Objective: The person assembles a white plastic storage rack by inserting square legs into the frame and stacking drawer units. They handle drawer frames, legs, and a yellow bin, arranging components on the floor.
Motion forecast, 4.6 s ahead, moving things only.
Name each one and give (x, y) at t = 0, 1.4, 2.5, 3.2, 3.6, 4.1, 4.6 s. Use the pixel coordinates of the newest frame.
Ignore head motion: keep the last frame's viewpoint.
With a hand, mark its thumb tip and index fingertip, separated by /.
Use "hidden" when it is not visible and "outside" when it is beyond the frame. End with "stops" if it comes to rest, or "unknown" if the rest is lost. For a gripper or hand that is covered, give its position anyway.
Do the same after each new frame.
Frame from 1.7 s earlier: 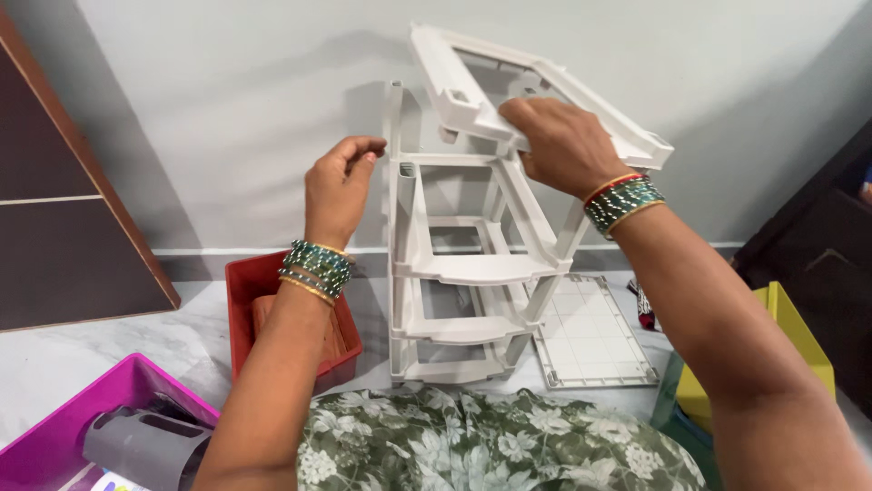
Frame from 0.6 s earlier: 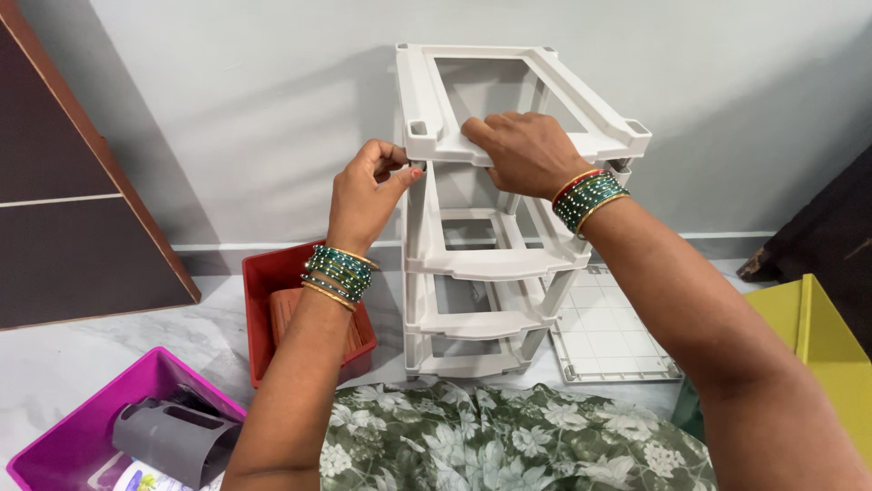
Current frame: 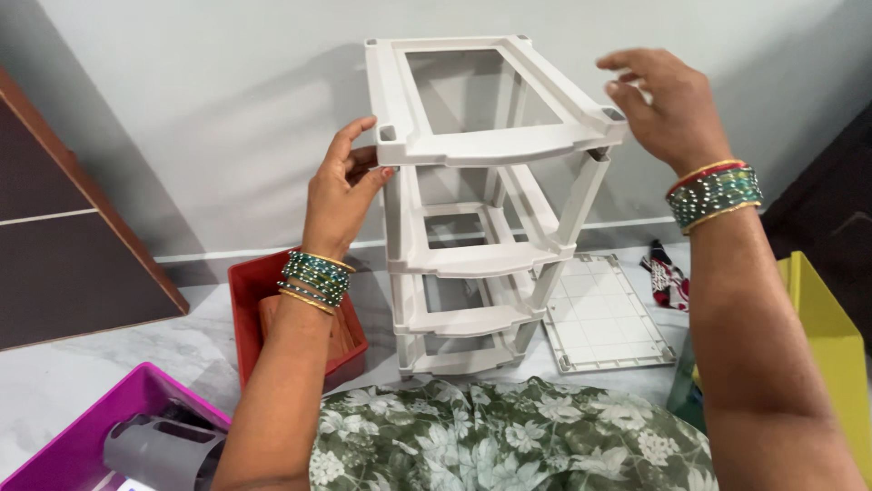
white plastic drawer frame: (477, 98) (488, 100) (485, 104) (490, 107) stops
left hand: (391, 170)/(373, 122) (383, 170)/(370, 121) (388, 166)/(368, 117) (399, 185)/(374, 117) (413, 188)/(358, 124) (398, 189)/(352, 129) (397, 188)/(363, 132)
right hand: (606, 83)/(602, 57) (621, 154)/(623, 120) (615, 161)/(617, 124) (620, 163)/(625, 130) stops

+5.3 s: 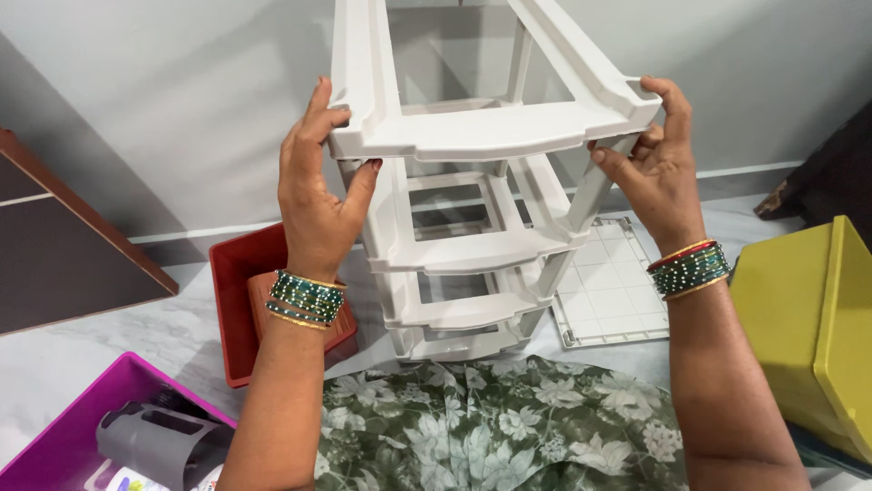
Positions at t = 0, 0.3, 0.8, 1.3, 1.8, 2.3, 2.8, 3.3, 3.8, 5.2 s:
white plastic drawer frame: (474, 65) (467, 77) (470, 64) (460, 70) (438, 84) (456, 85) (465, 83) (461, 88) (463, 91) (435, 111)
white plastic storage rack: (470, 245) (468, 246) (463, 249) (468, 266) (439, 258) (436, 244) (443, 244) (441, 246) (435, 242) (435, 266)
left hand: (378, 162)/(344, 115) (363, 161)/(336, 124) (359, 159)/(333, 131) (366, 184)/(344, 146) (289, 159)/(293, 109) (312, 67)/outside (305, 41)/outside (303, 50)/(246, 4) (310, 57)/(276, 6) (324, 29)/(284, 3)
right hand: (596, 154)/(648, 83) (607, 149)/(646, 99) (611, 138)/(653, 106) (614, 139)/(659, 92) (640, 130)/(669, 84) (629, 131)/(662, 95) (627, 126)/(643, 98) (626, 125)/(645, 98) (628, 129)/(654, 98) (590, 84)/(598, 72)

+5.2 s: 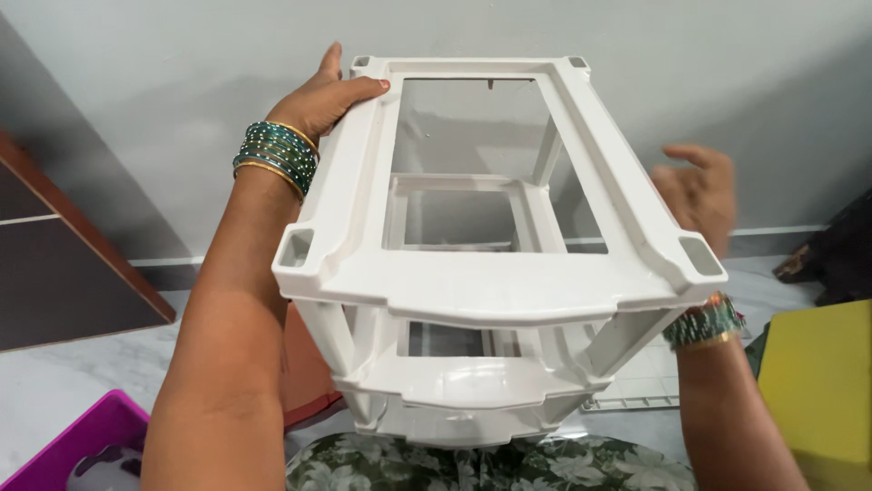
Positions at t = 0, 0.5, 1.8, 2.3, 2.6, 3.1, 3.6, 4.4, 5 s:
white plastic drawer frame: (485, 170) (508, 179) (526, 191) (519, 197) (512, 191) (516, 190) (516, 190) (516, 164) (502, 154)
white plastic storage rack: (473, 334) (487, 346) (503, 356) (486, 366) (479, 360) (483, 359) (488, 358) (488, 329) (479, 310)
left hand: (383, 85)/(338, 48) (386, 89)/(368, 52) (390, 88)/(372, 53) (387, 86)/(373, 55) (384, 86)/(367, 54) (381, 82)/(366, 52) (379, 84)/(362, 51) (335, 237)/(326, 211) (398, 426)/(383, 408)
right hand: (667, 171)/(674, 155) (577, 97)/(587, 62) (553, 150)/(561, 168) (531, 87)/(519, 100) (503, 103)/(499, 100) (489, 81)/(480, 95) (486, 103)/(482, 110) (637, 366)/(645, 347) (556, 432)/(567, 424)

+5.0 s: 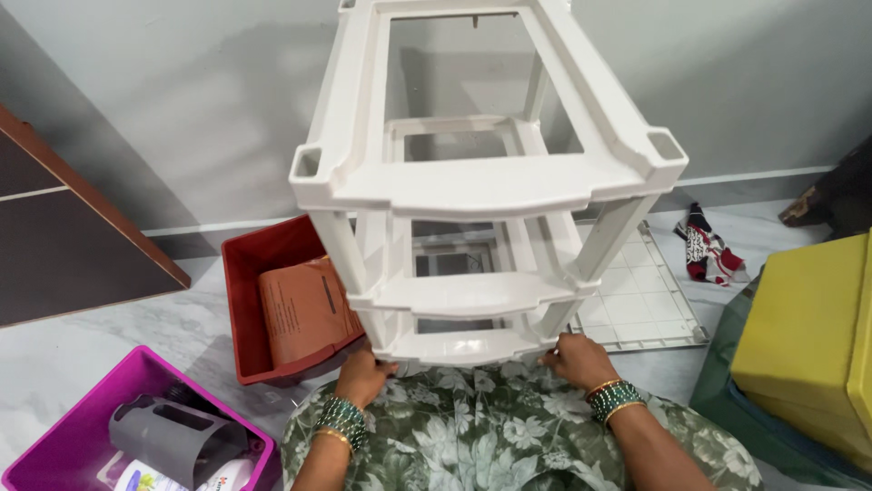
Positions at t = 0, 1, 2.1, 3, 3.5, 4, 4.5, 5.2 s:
white plastic drawer frame: (474, 98) (500, 87) (479, 84) (475, 84) (481, 81) (466, 77) stops
white plastic storage rack: (470, 259) (481, 241) (472, 267) (471, 270) (461, 276) (455, 276) (455, 274) (461, 271)
left hand: (396, 363)/(382, 349) (412, 341)/(391, 319) (346, 234)/(298, 187) (365, 180)/(327, 139) stops
right hand: (541, 361)/(553, 354) (543, 329)/(558, 331) (639, 224)/(685, 183) (626, 157)/(670, 128) (473, 239)/(474, 223) (473, 182)/(465, 175) (470, 183)/(469, 177) (451, 192)/(449, 188)

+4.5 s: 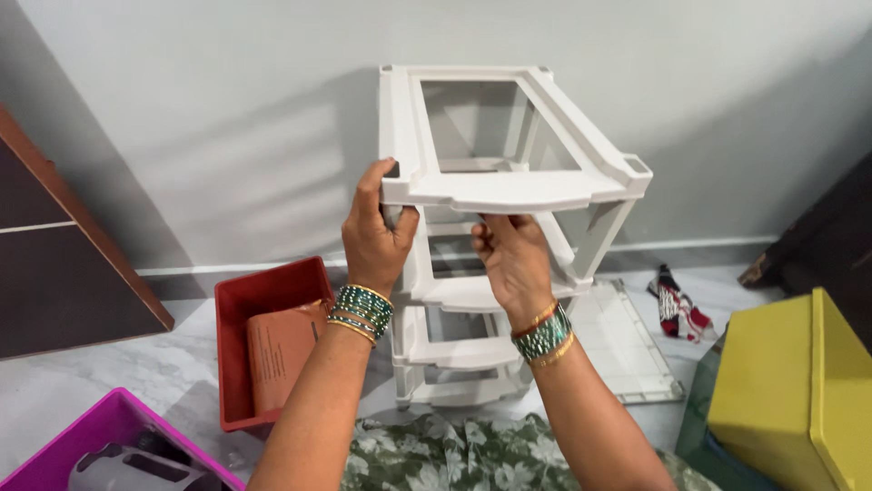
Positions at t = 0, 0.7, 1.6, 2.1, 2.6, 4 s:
white plastic drawer frame: (493, 131) (495, 130) (492, 132) (494, 131) (497, 132) (515, 127)
left hand: (410, 202)/(385, 161) (409, 200)/(385, 159) (410, 199)/(384, 161) (410, 200)/(385, 162) (413, 200)/(388, 159) (398, 343)/(377, 314)
right hand: (492, 209)/(491, 205) (472, 218)/(470, 215) (500, 207)/(496, 202) (483, 204)/(472, 201) (498, 210)/(502, 201) (578, 343)/(609, 304)

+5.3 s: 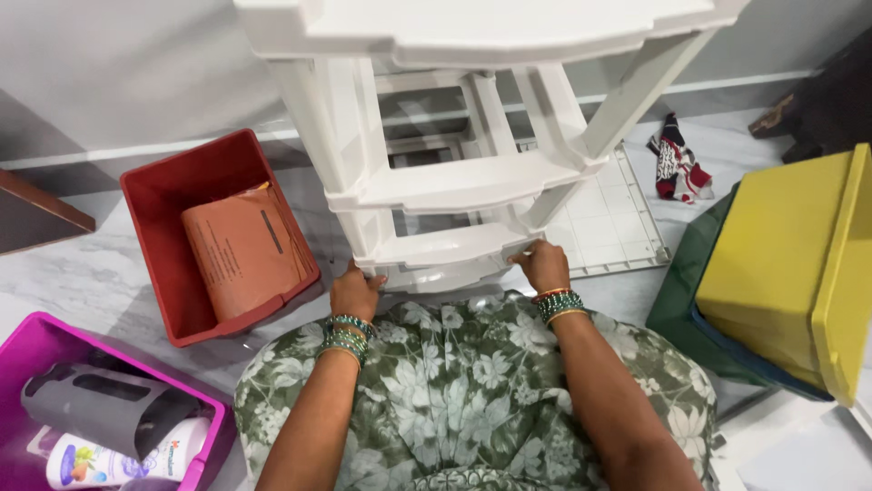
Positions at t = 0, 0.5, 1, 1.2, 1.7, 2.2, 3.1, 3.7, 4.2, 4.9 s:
yellow plastic bin: (793, 266) (793, 266) (793, 266) (793, 266) (793, 266) (793, 266) (793, 266) (793, 266) (816, 254) (826, 210)
left hand: (383, 277)/(364, 265) (387, 296)/(375, 291) (396, 329)/(401, 323) (397, 329)/(403, 321) (400, 327)/(405, 318) (402, 324)/(407, 314) outside (565, 330)/(575, 310) (722, 398)/(727, 369) (641, 345)/(641, 324)
right hand: (509, 258)/(525, 254) (515, 293)/(519, 293) (498, 319)/(486, 319) (508, 322)/(489, 316) (522, 301)/(525, 288) (520, 300)/(529, 290) (506, 323)/(504, 306) (568, 292)/(580, 265) (755, 327)/(811, 305) (753, 308)/(740, 305)

